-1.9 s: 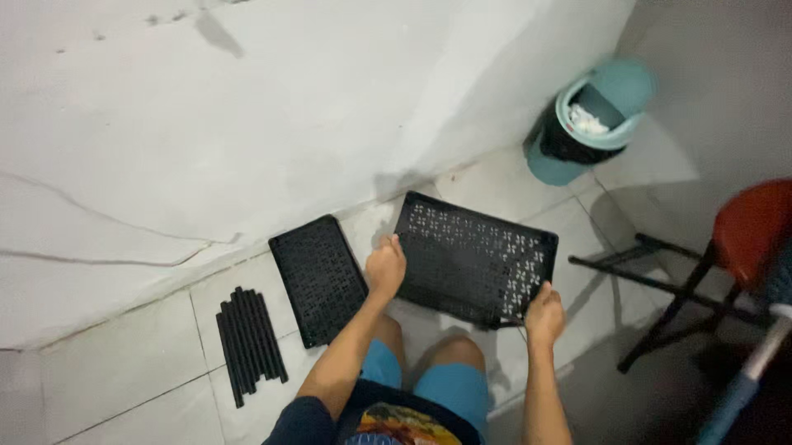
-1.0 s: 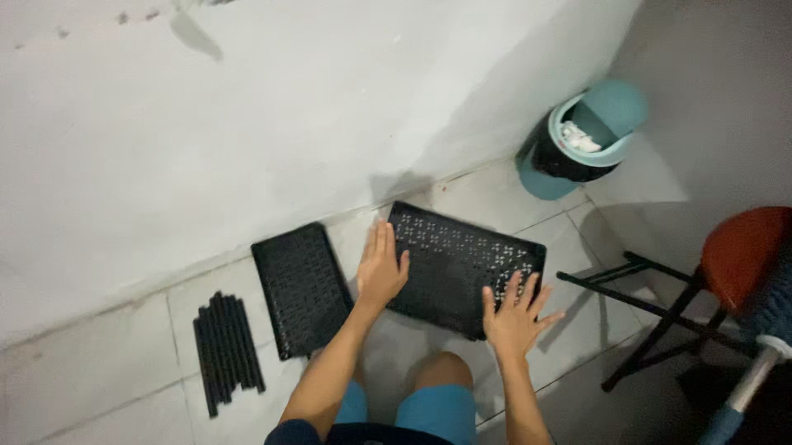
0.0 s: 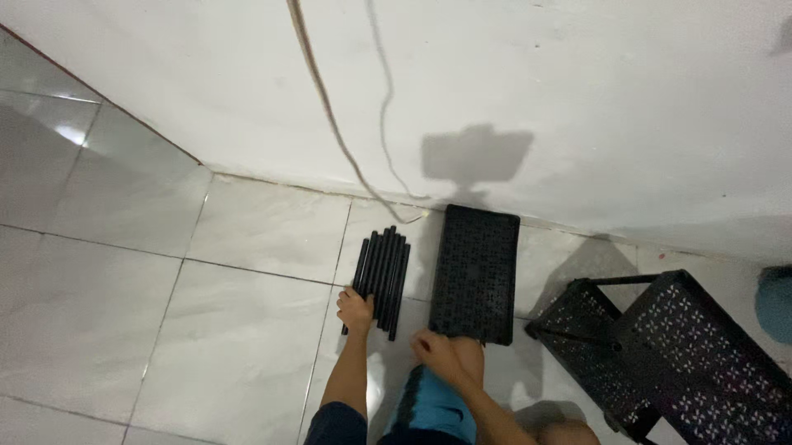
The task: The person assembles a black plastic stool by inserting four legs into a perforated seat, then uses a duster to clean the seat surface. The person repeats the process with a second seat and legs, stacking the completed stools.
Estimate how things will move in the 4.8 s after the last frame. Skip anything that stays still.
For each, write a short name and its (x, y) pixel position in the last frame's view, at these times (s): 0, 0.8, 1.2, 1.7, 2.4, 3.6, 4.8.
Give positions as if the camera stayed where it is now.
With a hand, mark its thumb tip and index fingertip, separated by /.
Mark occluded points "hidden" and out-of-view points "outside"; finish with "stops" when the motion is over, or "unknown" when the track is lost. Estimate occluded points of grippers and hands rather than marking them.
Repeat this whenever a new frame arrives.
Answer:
bunch of black tubes: (375, 281) (402, 302) (423, 346) (493, 344) (624, 258) (610, 263) (581, 297)
black tube: hidden hidden hidden (542, 353) outside (711, 268) outside
left hand: (372, 294)/(345, 285) (407, 326)/(404, 320) (421, 382)/(429, 371) (506, 373)/(507, 359) (633, 291)/(612, 277) (625, 295)/(612, 287) (597, 323)/(584, 327)
right hand: (414, 342)/(414, 343) (435, 309)/(441, 295) (523, 233)/(505, 233) (534, 344)/(521, 330) (756, 270)/(739, 293) (690, 251)/(668, 266) (676, 315)/(667, 332)

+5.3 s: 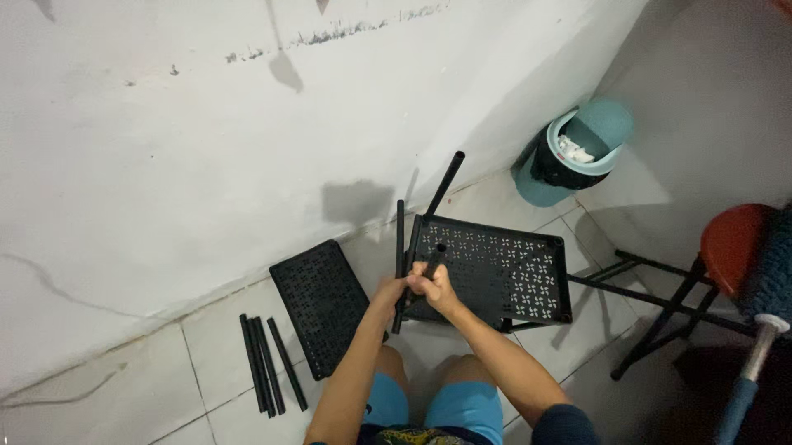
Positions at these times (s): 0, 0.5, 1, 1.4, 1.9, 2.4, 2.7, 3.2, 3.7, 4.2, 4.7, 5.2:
black plastic rack with perforated shelves: (489, 272) (489, 272) (489, 272) (489, 272) (489, 272) (482, 281) (459, 291) (476, 296) (458, 289) stops
bunch of black tubes: (403, 265) (403, 263) (403, 266) (405, 265) (363, 288) (397, 341) (429, 337) (458, 309) hidden hidden hidden hidden
black tube: (429, 272) (437, 275) (437, 280) (442, 280) (450, 278) (402, 285) stops
black tube: hidden hidden hidden hidden hidden hidden hidden hidden (633, 269) (588, 242) (581, 248) (586, 248)
left hand: (413, 276)/(415, 280) (417, 270)/(418, 279) (416, 273)/(418, 279) (417, 270)/(420, 281) (383, 307)/(380, 313) (398, 382)/(393, 369) (435, 376)/(433, 359) (457, 341)/(459, 334) (491, 310)/(491, 301) stops
right hand: (413, 276)/(425, 287) (421, 264)/(420, 281) (415, 274)/(435, 285) (431, 244)/(431, 269) (435, 252)/(440, 259) (472, 318)/(471, 314) (440, 321)/(441, 317) (468, 330)/(450, 321) (623, 247)/(614, 271) (564, 235)/(566, 253) (571, 234)/(559, 245) (557, 257)/(566, 255)

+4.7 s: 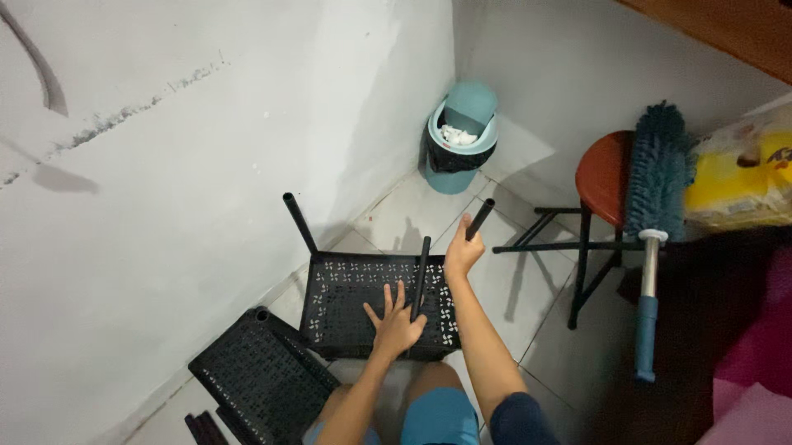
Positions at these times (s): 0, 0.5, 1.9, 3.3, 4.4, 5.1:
black plastic rack with perforated shelves: (380, 303) (383, 303) (383, 307) (378, 337) stops
black perforated tray: (264, 377) (264, 377) (264, 377) (264, 377) (264, 409) (274, 397)
black tube: (420, 284) (419, 285) (494, 319) (474, 329) (486, 331) (486, 331)
left hand: (424, 320)/(420, 302) (423, 318)/(420, 299) (454, 353)/(454, 323) (443, 350)/(448, 331) outside outside/(184, 430)
right hand: (463, 217)/(459, 231) (456, 243)/(464, 238) (473, 303)/(479, 322) (462, 334)/(482, 323) (325, 432)/(344, 421) (371, 386)/(390, 353)

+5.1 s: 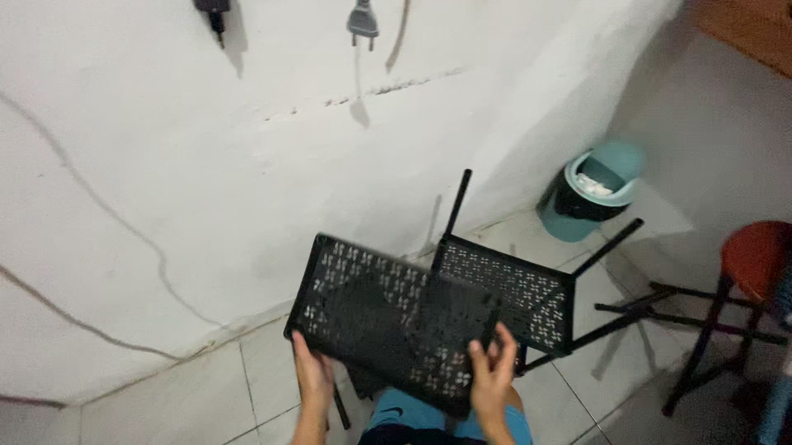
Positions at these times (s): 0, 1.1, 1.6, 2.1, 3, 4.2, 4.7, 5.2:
black perforated tray: (394, 321) (572, 230) (556, 239) (560, 224) (551, 259) (521, 240) (512, 238) (502, 237)
left hand: (295, 330)/(308, 324) (434, 227)/(437, 235) (434, 227)/(446, 232) (435, 214)/(445, 206) (456, 199)/(459, 185) (623, 196)/(609, 193) (639, 220)/(612, 216) (636, 225)/(613, 206)
right hand: (476, 343)/(496, 327) (674, 236)/(679, 225) (649, 247)/(645, 240) (645, 239)/(660, 236) (452, 158)/(459, 170) (639, 223)/(625, 223) (646, 251)/(616, 230) (634, 216)/(607, 221)

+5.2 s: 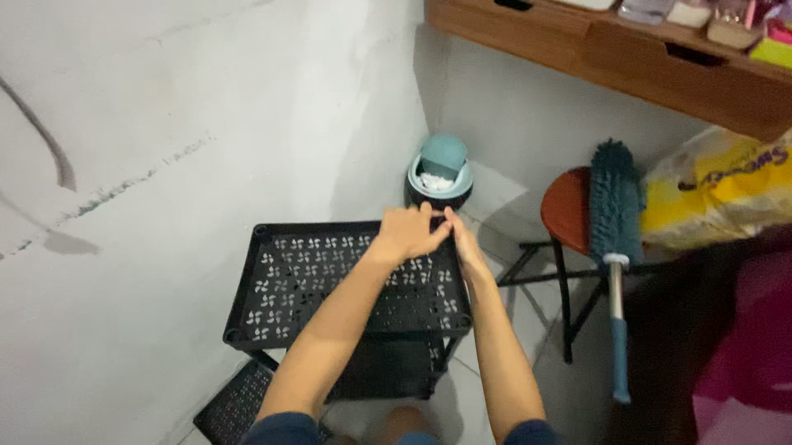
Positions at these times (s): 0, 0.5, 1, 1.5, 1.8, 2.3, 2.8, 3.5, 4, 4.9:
black perforated tray: (350, 282) (346, 270) (353, 266) (371, 252) (370, 252) (377, 241) (413, 232) stops
bunch of black tubes: outside outside outside outside outside outside outside outside outside (253, 359)
left hand: (447, 227)/(427, 213) (474, 332)/(475, 308) (487, 322)/(466, 258) (283, 264)/(243, 248) (300, 269)/(254, 249) (266, 266)/(244, 244) outside outside outside (311, 360)/(306, 349)
right hand: (453, 212)/(440, 220) (464, 316)/(453, 302) (480, 297)/(462, 269) (466, 270)/(452, 283) (410, 239)/(442, 209) (404, 239)/(425, 215) (363, 376)/(360, 375) outside outside (304, 257)/(298, 261)

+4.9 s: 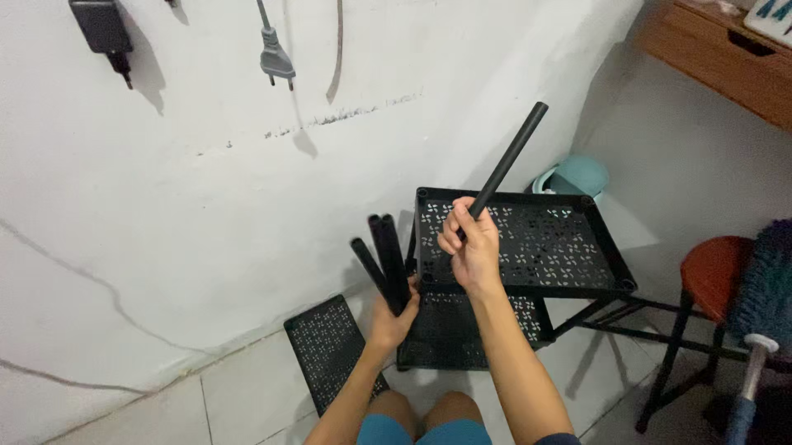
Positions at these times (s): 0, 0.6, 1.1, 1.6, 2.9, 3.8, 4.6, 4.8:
bunch of black tubes: (387, 269) (398, 230) (406, 223) (402, 227) (406, 218) (381, 164) (392, 228) (392, 234)
black tube: (501, 173) (473, 203) (436, 212) (428, 233) (442, 232) (435, 240) stops
black tube: hidden hidden hidden hidden hidden (457, 123) (451, 141) (434, 149)
left hand: (415, 295)/(412, 286) (424, 244)/(420, 250) (425, 231)/(424, 236) (427, 238)/(422, 245) (430, 236)/(424, 243) (399, 175)/(401, 184) (429, 229)/(416, 242) (428, 235)/(415, 247)
right hand: (465, 205)/(458, 207) (442, 227)/(439, 238) (419, 247)/(415, 240) (460, 113)/(465, 162) (454, 120)/(454, 164) (447, 125)/(446, 128) (442, 119)/(448, 151) (423, 132)/(435, 159)

